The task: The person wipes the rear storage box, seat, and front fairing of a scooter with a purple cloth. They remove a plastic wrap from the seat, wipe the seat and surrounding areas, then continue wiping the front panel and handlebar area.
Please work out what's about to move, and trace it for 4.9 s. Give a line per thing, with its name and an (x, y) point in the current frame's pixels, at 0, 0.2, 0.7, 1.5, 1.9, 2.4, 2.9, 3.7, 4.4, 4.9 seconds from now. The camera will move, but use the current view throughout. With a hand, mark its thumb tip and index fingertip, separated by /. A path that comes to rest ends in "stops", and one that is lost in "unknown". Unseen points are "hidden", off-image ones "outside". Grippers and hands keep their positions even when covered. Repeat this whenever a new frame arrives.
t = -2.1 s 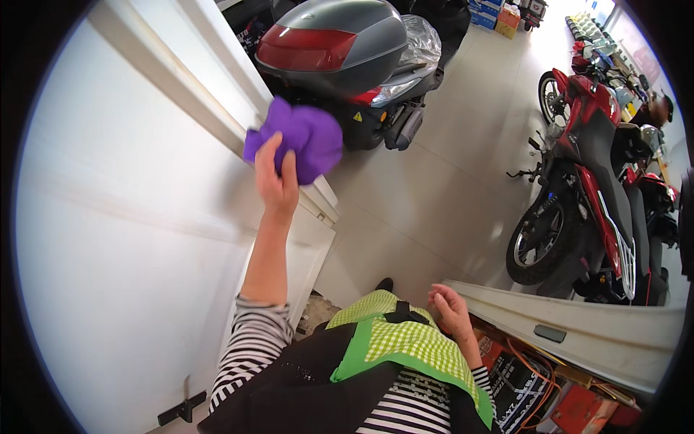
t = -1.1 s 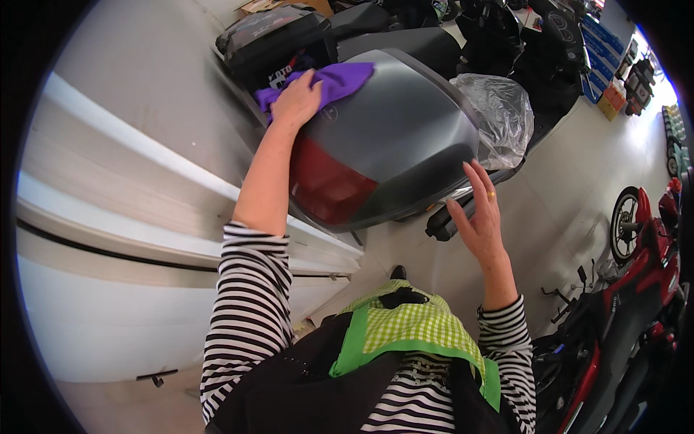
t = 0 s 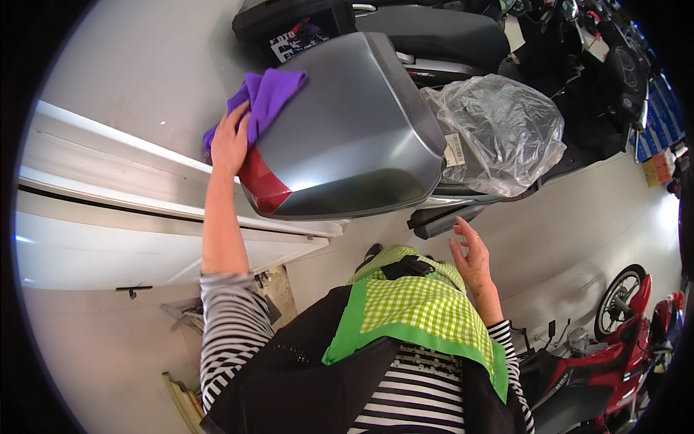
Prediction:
purple cloth: (258, 106) (285, 145) (393, 145) (370, 125) (381, 123) (383, 120) (407, 95) (432, 132) (412, 237) (440, 126)
left hand: (244, 115)/(245, 102) (280, 165)/(271, 144) (399, 194)/(420, 183) (258, 148)/(257, 126) (274, 146)/(271, 133) (277, 144)/(273, 129) (284, 138)/(284, 123) (285, 138)/(287, 122) (286, 140)/(288, 124) (296, 144)/(296, 128)
right hand: (451, 241)/(459, 217) (448, 250)/(451, 227) (433, 240)/(444, 209) (328, 167)/(334, 136) (330, 155)/(342, 126) (337, 151)/(349, 125) (400, 113)/(410, 97) (437, 157)/(446, 136) (427, 224)/(421, 222) (435, 204)/(425, 156)

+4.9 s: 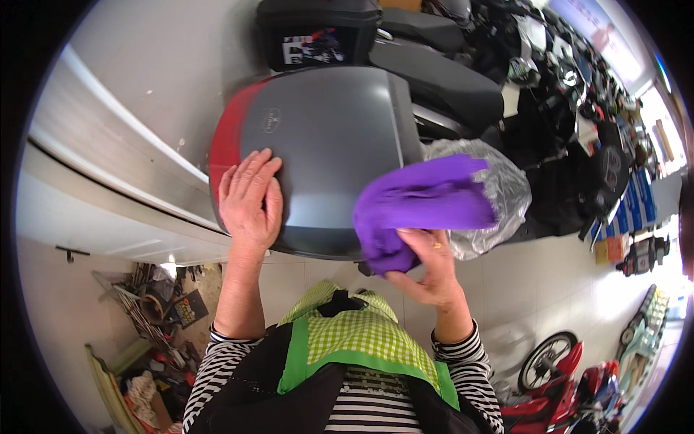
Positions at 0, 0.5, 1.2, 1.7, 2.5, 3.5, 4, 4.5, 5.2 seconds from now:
purple cloth: (418, 206) (347, 113) (265, 116) (373, 83) (275, 168) (365, 156) (279, 68) (232, 114) (251, 230)
left hand: (270, 179)/(274, 161) (287, 222)/(285, 175) (261, 201)/(258, 174) (255, 190)/(252, 166) (309, 239)/(323, 200) (381, 190)/(408, 158) (259, 63)/(266, 77) (213, 117)/(231, 117) (250, 220)/(263, 209)
right hand: (390, 277)/(395, 232) (341, 124)/(346, 95) (225, 115)/(234, 104) (353, 62)/(364, 54) (339, 242)/(332, 208) (374, 248)/(397, 214) (385, 243)/(432, 204) (379, 230)/(434, 190) (393, 266)/(410, 229)

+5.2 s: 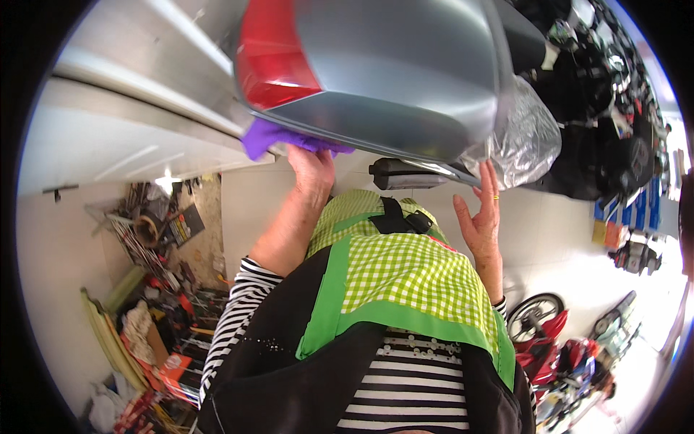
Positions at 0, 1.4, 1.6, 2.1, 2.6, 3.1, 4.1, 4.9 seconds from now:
purple cloth: (284, 139) (481, 192) (490, 239) (473, 246) (470, 247) (466, 240) (433, 282) (421, 298)
clear plastic seat wrap: (523, 139) (523, 139) (523, 139) (455, 105) (475, 113) (485, 120) (473, 112) (492, 130)
left hand: (285, 126)/(301, 114) (464, 211)/(474, 203) (463, 244)/(481, 231) (387, 64)/(348, 37) (418, 42)/(407, 47) (442, 53)/(430, 56) (496, 62)/(475, 47) (535, 81)/(533, 77)
right hand: (457, 197)/(482, 163) (457, 245)/(480, 223) (460, 247)/(477, 219) (483, 267)/(488, 239) (481, 262)/(480, 237) (480, 256)/(477, 230) (445, 301)/(449, 282) (427, 312)/(429, 297)

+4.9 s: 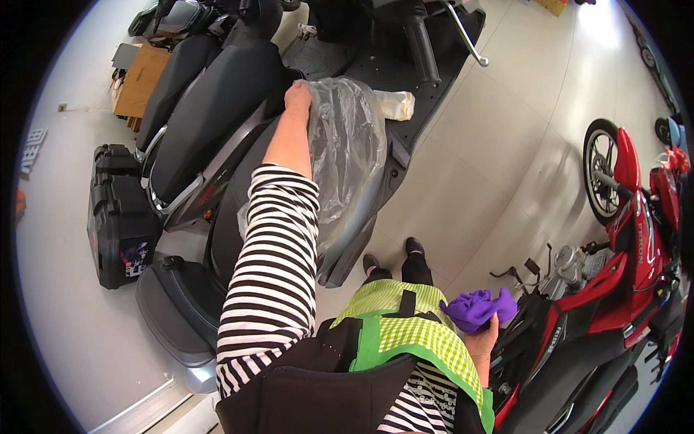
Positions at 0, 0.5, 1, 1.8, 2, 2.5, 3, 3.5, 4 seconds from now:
purple cloth: (479, 309) (479, 297) (461, 223) (251, 257) (257, 245) (290, 156) (244, 221) (264, 249) (236, 231)
clear plastic seat wrap: (345, 152) (327, 164) (317, 175) (318, 161) (325, 152) (335, 139) (337, 144) (329, 155) (332, 179)
left hand: (305, 84)/(304, 82) (299, 156)/(271, 146) (337, 272)/(315, 249) (245, 260)/(233, 251) (271, 247)/(260, 236) (299, 141)/(296, 130) (227, 214)/(229, 219) (287, 260)/(267, 246) (223, 233)/(224, 221)
right hand: (494, 312)/(486, 297) (497, 298)/(486, 284) (476, 219)/(458, 204) (306, 245)/(288, 231) (330, 219)/(320, 205) (354, 208)/(344, 194) (359, 211)/(346, 200) (350, 215)/(337, 206) (380, 226)/(367, 219)

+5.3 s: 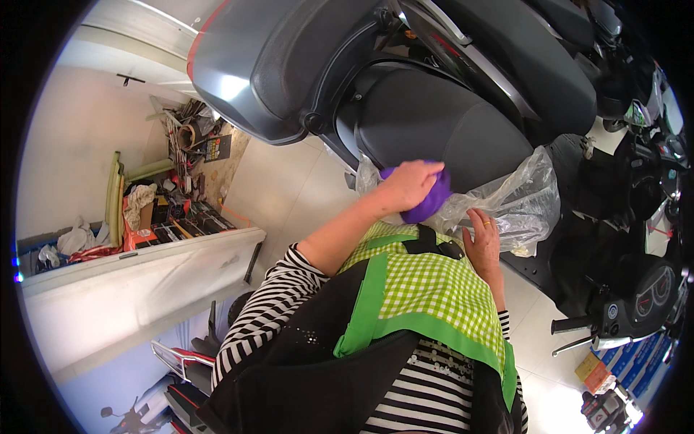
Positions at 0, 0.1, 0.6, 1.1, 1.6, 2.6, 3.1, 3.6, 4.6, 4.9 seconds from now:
purple cloth: (425, 193) (444, 157) (382, 132) (471, 169) (486, 128) (490, 138) (414, 100) (429, 159) (465, 319) (464, 319)
clear plastic seat wrap: (507, 206) (507, 206) (507, 206) (507, 206) (507, 206) (507, 206) (507, 206) (507, 206) (466, 166) (466, 167)
left hand: (427, 175)/(433, 161) (421, 141)/(430, 123) (382, 157)/(391, 130) (453, 188)/(467, 192) (483, 121)/(495, 118) (500, 120)/(493, 114) (410, 100)/(419, 87) (417, 168)/(431, 157) (393, 65)/(398, 59) (385, 62)/(392, 46)
right hand: (466, 230)/(469, 209) (467, 232)/(472, 210) (463, 246)/(470, 229) (462, 258)/(469, 244) (452, 279)/(461, 269) (437, 299)/(444, 292) (451, 283)/(457, 274) (459, 265)/(468, 250) (478, 323)/(480, 309) (479, 318)/(478, 306)

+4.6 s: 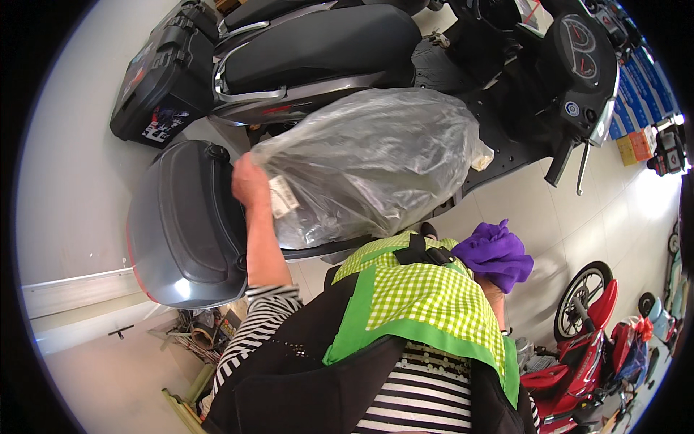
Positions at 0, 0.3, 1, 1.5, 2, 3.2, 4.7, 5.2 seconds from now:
purple cloth: (493, 255) (495, 255) (492, 274) (492, 280) (497, 261) (452, 123) (393, 221) (391, 226)
clear plastic seat wrap: (374, 163) (376, 163) (377, 153) (352, 131) (370, 141) (310, 159) (322, 156) (331, 143)
left hand: (257, 164)/(256, 157) (252, 167)/(244, 154) (426, 163)/(425, 162) (340, 108)/(333, 104) (445, 168)/(456, 160) (354, 139)/(356, 121) (348, 206)/(359, 189) (340, 202)/(348, 184)
right hand: (505, 246)/(496, 235) (504, 241)/(493, 235) (501, 259)/(494, 252) (502, 268)/(496, 258) (497, 254)/(499, 241) (451, 107)/(454, 110) (379, 218)/(394, 213) (378, 224)/(392, 213)

